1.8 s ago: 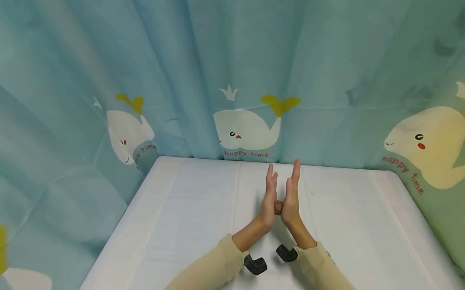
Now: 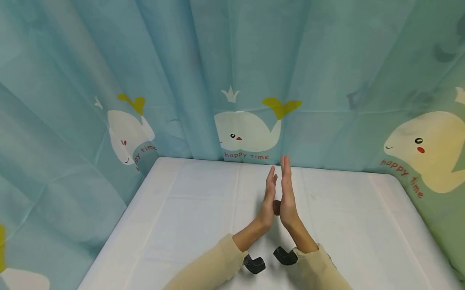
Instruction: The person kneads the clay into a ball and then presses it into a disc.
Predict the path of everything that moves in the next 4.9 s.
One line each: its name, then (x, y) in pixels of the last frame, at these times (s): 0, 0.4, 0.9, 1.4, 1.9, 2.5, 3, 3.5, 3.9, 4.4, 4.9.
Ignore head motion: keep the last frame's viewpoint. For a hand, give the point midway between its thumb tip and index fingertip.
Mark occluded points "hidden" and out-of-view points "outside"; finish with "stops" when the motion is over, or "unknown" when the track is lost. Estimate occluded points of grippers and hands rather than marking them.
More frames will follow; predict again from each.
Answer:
left hand: (270, 173) (266, 165) (273, 169) (276, 173) (271, 168) (266, 168) (267, 164) (272, 167) (275, 174) (270, 170) (267, 165)
right hand: (286, 167) (282, 177) (288, 171) (293, 166) (284, 174) (281, 176) (282, 178) (288, 175) (289, 170) (285, 176) (280, 180)

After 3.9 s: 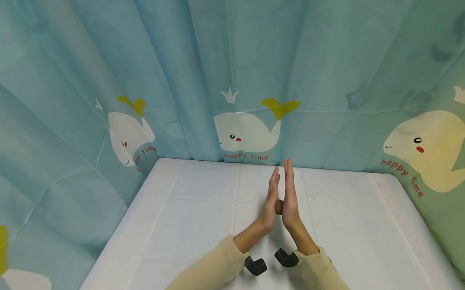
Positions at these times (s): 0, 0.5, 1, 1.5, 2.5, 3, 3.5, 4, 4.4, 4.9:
left hand: (274, 174) (270, 170) (267, 165) (272, 170) (273, 172) (271, 170) (270, 165) (271, 167) stops
right hand: (289, 171) (284, 177) (280, 180) (287, 175) (284, 170) (284, 176) (286, 177) (287, 172) (290, 171) (287, 174)

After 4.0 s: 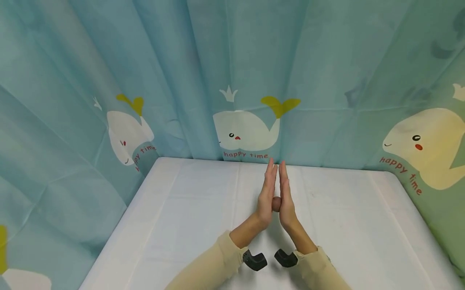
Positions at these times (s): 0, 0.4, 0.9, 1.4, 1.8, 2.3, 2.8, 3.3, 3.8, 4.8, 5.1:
left hand: (270, 165) (275, 170) (271, 169) (272, 166) (276, 173) (269, 169) (267, 163) (271, 165) (274, 167) (273, 171) (268, 163)
right hand: (286, 171) (289, 169) (287, 173) (287, 174) (290, 168) (281, 175) (278, 179) (285, 176) (289, 175) (290, 166) (283, 177)

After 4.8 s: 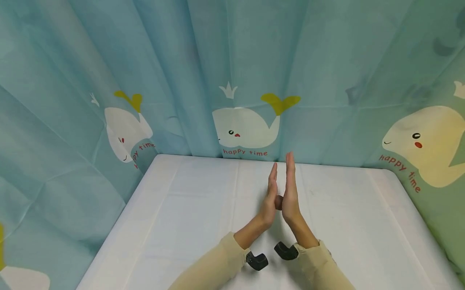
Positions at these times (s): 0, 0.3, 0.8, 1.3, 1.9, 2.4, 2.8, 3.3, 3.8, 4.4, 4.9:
left hand: (273, 169) (268, 161) (271, 166) (272, 168) (276, 169) (269, 164) (262, 161) (271, 165) (272, 169) (272, 174) (270, 168)
right hand: (290, 164) (283, 175) (285, 170) (290, 162) (293, 162) (279, 163) (277, 169) (287, 163) (291, 165) (289, 164) (285, 169)

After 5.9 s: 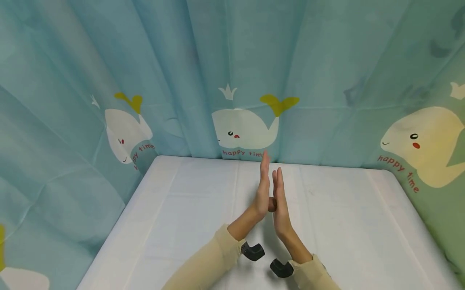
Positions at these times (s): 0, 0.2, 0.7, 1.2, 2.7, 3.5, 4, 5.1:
brown clay ball: (272, 205) (275, 204) (270, 202) (274, 202) (279, 202) (280, 202) (281, 203) (273, 204)
left hand: (266, 160) (271, 167) (266, 161) (268, 162) (272, 167) (271, 170) (275, 172) (268, 161)
right hand: (282, 176) (284, 169) (280, 174) (282, 172) (290, 165) (289, 165) (291, 162) (281, 178)

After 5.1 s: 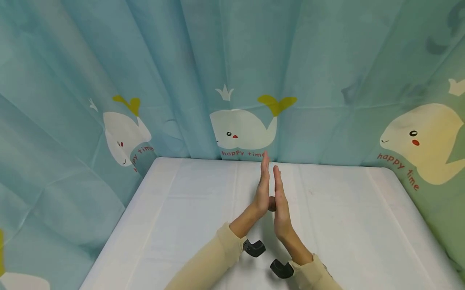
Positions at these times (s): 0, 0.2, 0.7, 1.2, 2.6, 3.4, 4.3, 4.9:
left hand: (267, 161) (273, 170) (268, 162) (266, 160) (269, 162) (267, 160) (276, 171) (270, 170)
right hand: (280, 178) (286, 166) (282, 174) (284, 171) (282, 175) (280, 174) (288, 166) (282, 163)

